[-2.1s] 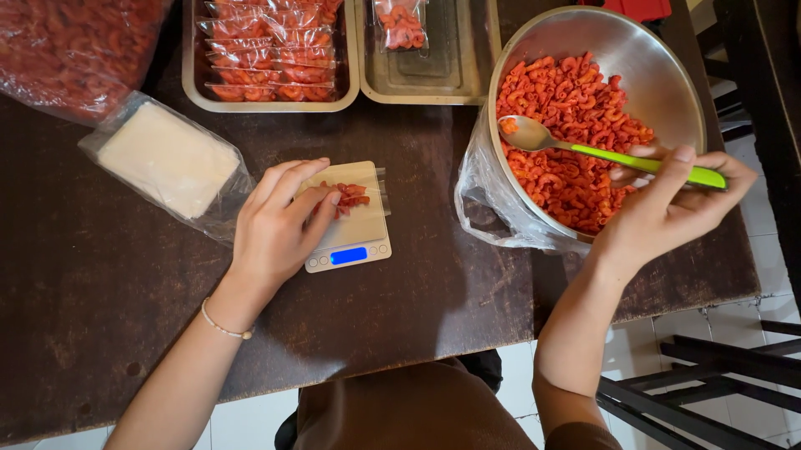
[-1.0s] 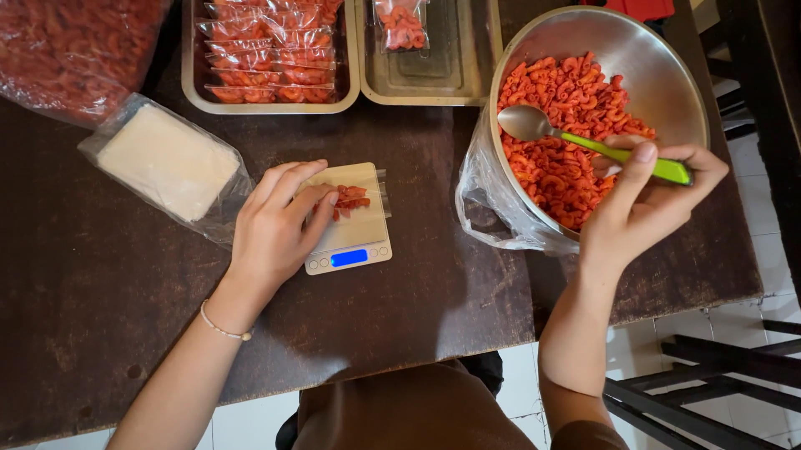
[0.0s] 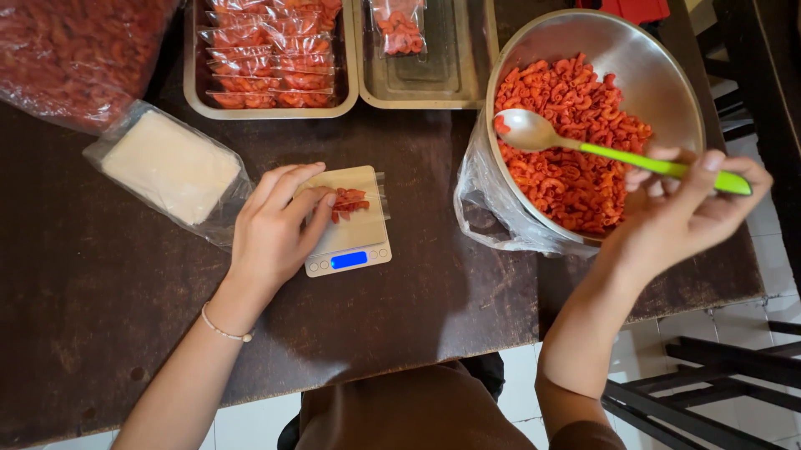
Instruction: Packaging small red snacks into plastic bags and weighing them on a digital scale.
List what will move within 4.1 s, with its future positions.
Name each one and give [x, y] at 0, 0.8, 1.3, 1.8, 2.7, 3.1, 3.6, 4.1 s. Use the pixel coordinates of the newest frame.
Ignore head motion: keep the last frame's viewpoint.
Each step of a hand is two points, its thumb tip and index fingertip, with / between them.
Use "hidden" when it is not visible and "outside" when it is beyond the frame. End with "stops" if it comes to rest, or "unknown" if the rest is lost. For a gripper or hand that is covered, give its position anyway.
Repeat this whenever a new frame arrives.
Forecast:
metal spoon with green handle: [609, 153] [496, 190] [442, 203] [455, 204] [517, 152] [505, 163] [524, 162] [546, 184]
right hand: [710, 153]/[714, 158] [571, 165]/[582, 174] [498, 185]/[514, 189] [517, 185]/[531, 186] [492, 171]/[494, 166] [475, 179]/[488, 164] [489, 174]/[505, 164] [411, 223]/[411, 209]

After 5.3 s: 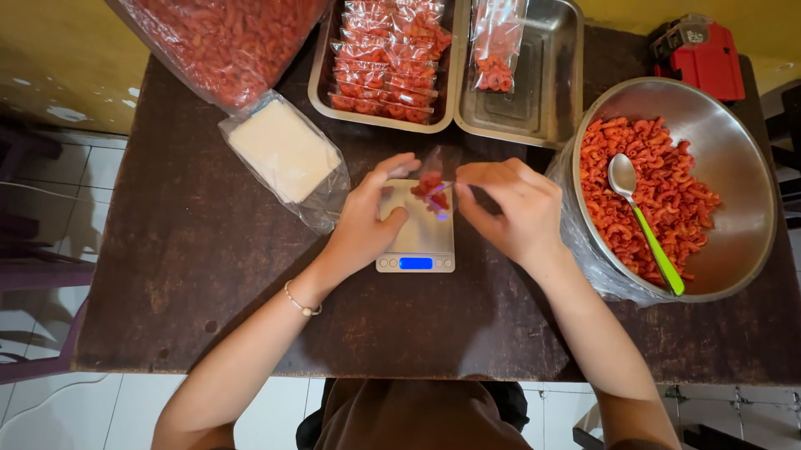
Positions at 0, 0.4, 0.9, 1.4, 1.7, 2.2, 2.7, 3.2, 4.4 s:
left hand: [400, 214]/[412, 154] [436, 215]/[435, 187] [432, 205]/[412, 170] [440, 211]/[432, 183] [438, 210]/[430, 185] [426, 193]/[427, 181] [429, 193]/[434, 181] [438, 213]/[430, 183] [418, 186]/[423, 181]
right hand: [460, 177]/[458, 178] [454, 190]/[452, 189] [437, 195]/[436, 179] [441, 191]/[444, 178] [438, 196]/[438, 183] [427, 209]/[433, 186] [429, 208]/[433, 191] [441, 194]/[439, 181] [445, 194]/[442, 183]

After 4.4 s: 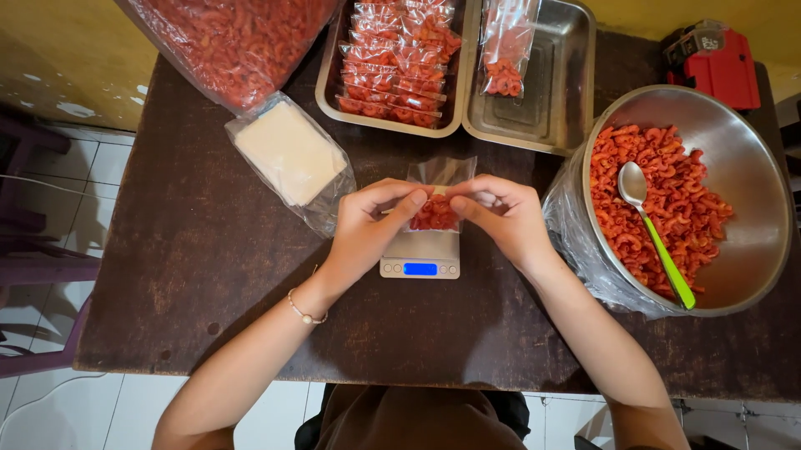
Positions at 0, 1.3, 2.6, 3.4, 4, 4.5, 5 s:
small clear bag of red snacks: [437, 204] [440, 221] [430, 230] [427, 226] [433, 226] [444, 229] [440, 229]
left hand: [424, 193]/[429, 188] [427, 200]/[432, 190] [422, 194]/[429, 195] [411, 186]/[420, 192] [431, 207]/[439, 209] [438, 215]/[447, 212] [425, 217]/[438, 224]
right hand: [451, 201]/[448, 190] [467, 200]/[457, 199] [439, 214]/[446, 213] [449, 208]/[445, 199] [444, 218]/[444, 206] [451, 215]/[456, 223] [445, 218]/[449, 230]

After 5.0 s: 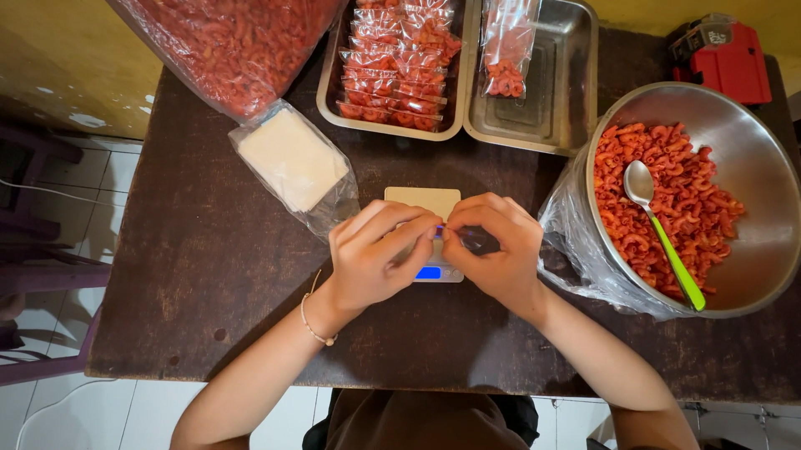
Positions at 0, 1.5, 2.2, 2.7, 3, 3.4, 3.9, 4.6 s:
small clear bag of red snacks: [439, 234] [426, 226] [456, 190] [418, 197] [423, 201] [459, 134] [507, 66] [521, 19]
left hand: [424, 222]/[437, 229] [409, 195]/[420, 195] [449, 235]/[447, 213] [430, 219]/[383, 147] [435, 229]/[384, 147] [470, 151]/[464, 127] [506, 81]/[495, 65] [505, 45]/[517, 36]
right hand: [445, 223]/[449, 234] [458, 206]/[461, 209] [491, 183]/[493, 183] [447, 220]/[453, 207] [446, 205]/[451, 182] [478, 147]/[480, 130] [541, 97]/[550, 69] [501, 77]/[535, 47]

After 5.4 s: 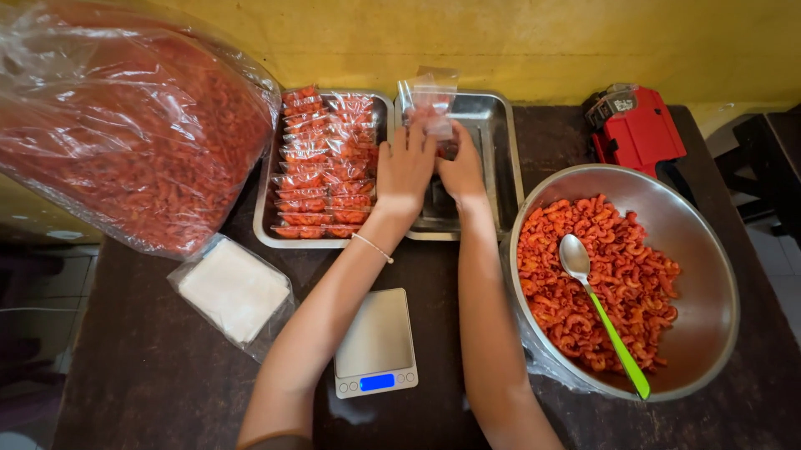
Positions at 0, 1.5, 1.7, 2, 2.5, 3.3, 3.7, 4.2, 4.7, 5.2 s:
small clear bag of red snacks: [434, 112] [431, 140] stops
small empty clear plastic bag: hidden hidden hidden hidden hidden hidden hidden [271, 331] [265, 340] [255, 360]
left hand: [425, 135]/[427, 142] [286, 223]/[264, 270] [258, 307]/[243, 305] [258, 344]/[266, 350] [244, 353]/[250, 339] [235, 334]/[231, 330] [245, 335]/[243, 338] [262, 365]/[261, 354] [282, 378]/[266, 372] [241, 360]/[252, 359]
right hand: [428, 155]/[448, 117] [320, 199]/[305, 176] [286, 249]/[266, 245] [292, 341]/[276, 340] [279, 313]/[290, 325] [284, 307]/[279, 313] [289, 308]/[270, 308] [273, 352]/[268, 342] [274, 343]/[276, 331] [259, 364]/[261, 356]

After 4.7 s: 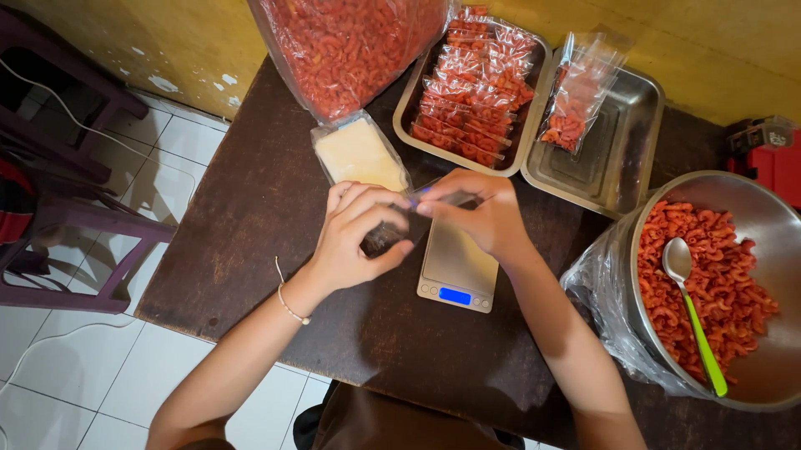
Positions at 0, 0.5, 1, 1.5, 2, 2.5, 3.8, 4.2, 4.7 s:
metal spoon with green handle: [692, 315] [692, 315] [692, 315] [692, 315] [692, 315] [692, 315] [692, 315] [697, 311] [757, 303]
small empty clear plastic bag: [412, 204] [406, 213] [409, 212] [412, 225] [415, 238] [433, 266] [552, 226] [615, 241] [579, 256]
left hand: [413, 241]/[402, 231] [391, 211]/[398, 214] [394, 216]/[397, 215] [396, 238]/[400, 226] [425, 298]/[424, 263] [440, 267]/[443, 261] [538, 215]/[543, 212] [616, 237]/[620, 232] [573, 251]/[580, 247]
right hand: [418, 209]/[423, 200] [413, 216]/[417, 210] [415, 217]/[432, 186] [422, 235]/[426, 236] [429, 280]/[420, 273] [454, 282]/[442, 281] [603, 288]/[598, 286] [714, 337]/[728, 338] [788, 328]/outside

